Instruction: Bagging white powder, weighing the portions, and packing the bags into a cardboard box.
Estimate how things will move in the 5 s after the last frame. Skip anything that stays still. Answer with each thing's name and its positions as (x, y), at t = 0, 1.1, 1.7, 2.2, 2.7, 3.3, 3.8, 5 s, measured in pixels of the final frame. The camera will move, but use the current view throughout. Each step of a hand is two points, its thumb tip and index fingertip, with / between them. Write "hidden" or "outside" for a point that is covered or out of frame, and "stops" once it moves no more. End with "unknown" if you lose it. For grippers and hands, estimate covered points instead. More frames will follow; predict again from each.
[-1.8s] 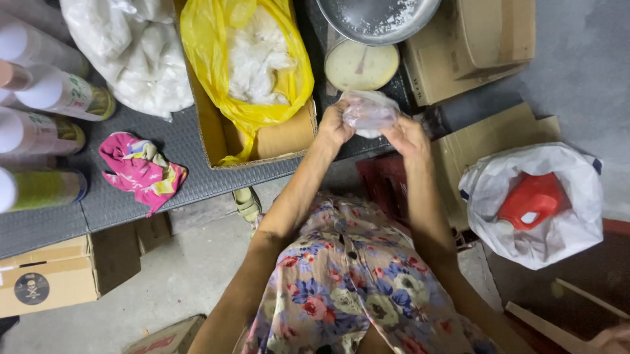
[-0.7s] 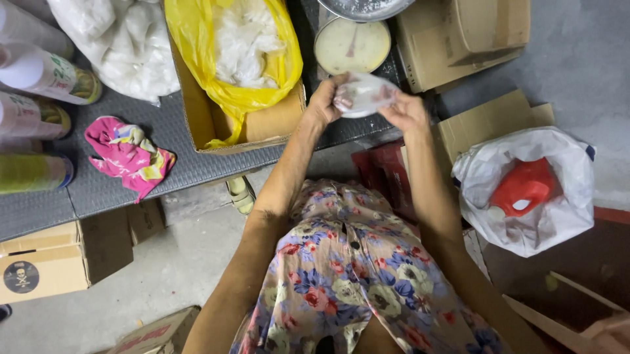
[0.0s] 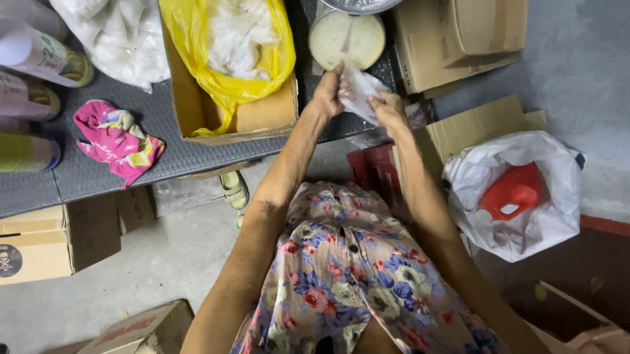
small clear bag of white powder: (360, 93) (349, 105) (347, 106) (347, 106) (347, 106) (347, 106) (347, 106) (355, 107)
crumpled clear plastic wad: hidden hidden hidden hidden (234, 68) (232, 58) (248, 83) (384, 163)
left hand: (342, 62)/(345, 75) (326, 83)/(331, 88) (249, 83)/(242, 59) (214, 66)/(221, 51) (214, 76)/(213, 66) (235, 87)/(226, 41) (241, 76)/(250, 63) (342, 100)/(347, 79)
right hand: (371, 101)/(369, 93) (378, 85)/(377, 93) (413, 99)/(415, 95) (280, 89)/(278, 84) (252, 64)/(260, 60) (251, 40)/(247, 39) (261, 91)/(260, 75) (396, 156)/(396, 148)

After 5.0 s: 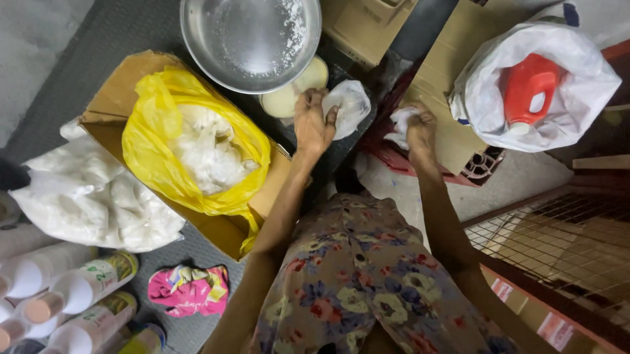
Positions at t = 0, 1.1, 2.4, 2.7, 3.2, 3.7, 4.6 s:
small clear bag of white powder: (348, 106) (336, 112) (338, 103) (333, 107) (334, 104) (329, 124) (329, 124)
crumpled clear plastic wad: (402, 126) (351, 102) (364, 96) (365, 99) (375, 98) (387, 96) (329, 41)
steel weighing bowl: (251, 28) (251, 28) (251, 28) (251, 28) (251, 28) (251, 28) (260, 61)
left hand: (334, 110)/(325, 91) (328, 92)/(332, 93) (326, 108)/(319, 100) (310, 101)/(307, 102) (322, 99)/(319, 96) (312, 103)/(307, 99) (242, 108)/(234, 95)
right hand: (407, 114)/(402, 107) (335, 108)/(338, 101) (363, 83)/(358, 84) (364, 84)/(358, 85) (356, 107)/(347, 75) (388, 95)/(390, 69) (346, 40)/(352, 8)

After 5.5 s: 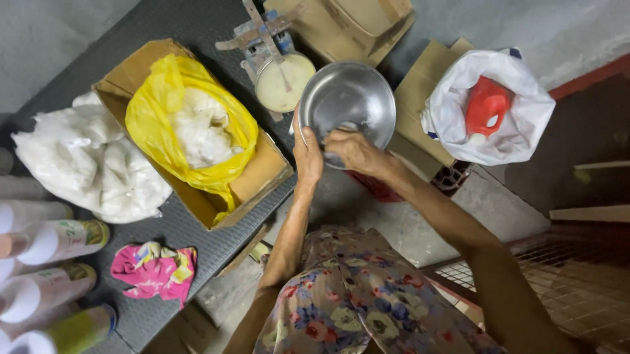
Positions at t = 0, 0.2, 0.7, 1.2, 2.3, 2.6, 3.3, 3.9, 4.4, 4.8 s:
small clear bag of white powder: (310, 109) (310, 109) (310, 109) (310, 109) (310, 109) (301, 115) (315, 116) (324, 117) (320, 110) (323, 111)
crumpled clear plastic wad: (344, 133) (344, 91) (355, 119) (314, 111) (194, 137) (205, 131) (231, 116) stops
steel weighing bowl: (346, 111) (358, 118) (345, 100) (319, 87) (95, 117) (216, 83) (327, 67) (328, 68) (273, 35) (256, 11)
left hand: (306, 127)/(298, 101) (326, 127)/(314, 101) (309, 119)/(294, 96) (289, 102)/(278, 79) (98, 170)/(107, 156) (204, 118)/(201, 115) (300, 105)/(300, 83) (294, 114)/(299, 78) (251, 78)/(231, 63) (232, 37)/(233, 43)
right hand: (338, 150)/(326, 150) (352, 90)/(343, 91) (361, 117)/(356, 107) (327, 108)/(315, 110) (223, 145)/(208, 133) (314, 96)/(314, 84) (331, 86)/(327, 84) (334, 92)/(331, 86) (337, 95)/(331, 87) (347, 105)/(343, 96)

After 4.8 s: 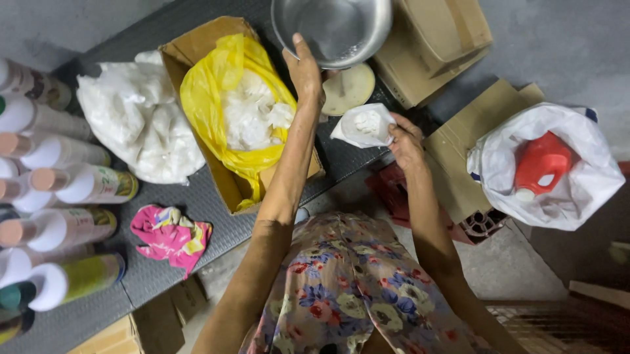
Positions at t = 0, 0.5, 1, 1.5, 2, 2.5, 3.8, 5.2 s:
small clear bag of white powder: (363, 126) (363, 129) (359, 115) (364, 115) (359, 123) (353, 107) (369, 131) (377, 148)
steel weighing bowl: (331, 20) (320, 26) stops
left hand: (297, 35)/(295, 39) (310, 94)/(298, 89) (334, 93)/(336, 90) (328, 89)/(329, 82) (392, 135)/(398, 120) (365, 125)/(346, 89) (368, 134)/(365, 121) (365, 130)/(370, 131)
right hand: (390, 126)/(388, 115) (383, 122)/(383, 116) (392, 96)/(394, 92) (414, 120)/(425, 83) (384, 127)/(367, 115) (349, 103)/(343, 92) (395, 117)/(392, 123) (391, 140)/(394, 146)

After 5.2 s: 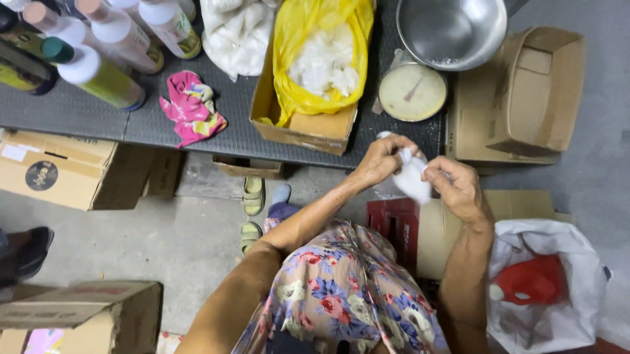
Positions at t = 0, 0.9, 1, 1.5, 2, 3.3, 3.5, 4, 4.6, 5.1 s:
small clear bag of white powder: (411, 172) (337, 73) (333, 67) (311, 94) (301, 84) (305, 63) (305, 63) hidden hidden hidden
yellow plastic bag of packets: (321, 57) (321, 57) (321, 57) (321, 57) (321, 57) (318, 52) (316, 51) (307, 59) (317, 74) (318, 70)
left hand: (412, 150)/(414, 155) (325, 87)/(326, 82) (318, 84)/(319, 75) (311, 86)/(314, 90) (301, 80)/(303, 79) (284, 25)/outside (326, 34)/outside (281, 82)/(288, 77) (303, 88)/(315, 73) (309, 80)/(314, 74)
right hand: (428, 173)/(426, 180) (322, 86)/(328, 82) (318, 84)/(325, 80) (319, 87)/(323, 84) (304, 77)/(307, 77) (313, 136)/(316, 124) (310, 127)/(312, 122) (319, 34)/(318, 25) (334, 61)/(344, 52) (290, 124)/(301, 86)

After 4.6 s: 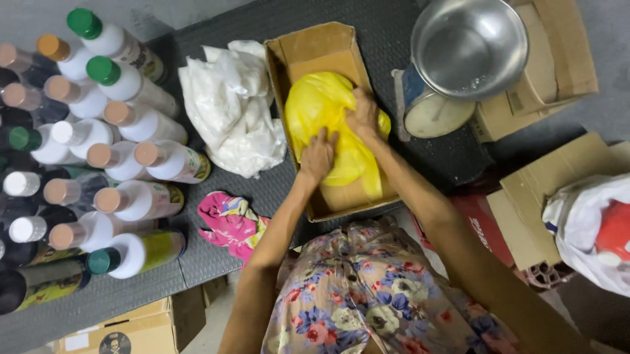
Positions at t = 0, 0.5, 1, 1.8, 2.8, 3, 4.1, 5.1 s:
yellow plastic bag of packets: (333, 126) (334, 123) (348, 151) (335, 126) (582, 229) (624, 237) (588, 25) outside
left hand: (334, 150)/(339, 132) (328, 136)/(330, 128) (328, 112)/(325, 111) (326, 115)/(302, 102) (508, 209)/(495, 180) (558, 221)/(544, 189) (528, 96)/(514, 70) (457, 140)/(465, 138)
right hand: (344, 108)/(351, 95) (338, 189)/(329, 149) (355, 158)/(339, 141) (344, 122)/(358, 110) (511, 241)/(558, 228) (569, 232)/(596, 223) (532, 110)/(542, 89) outside

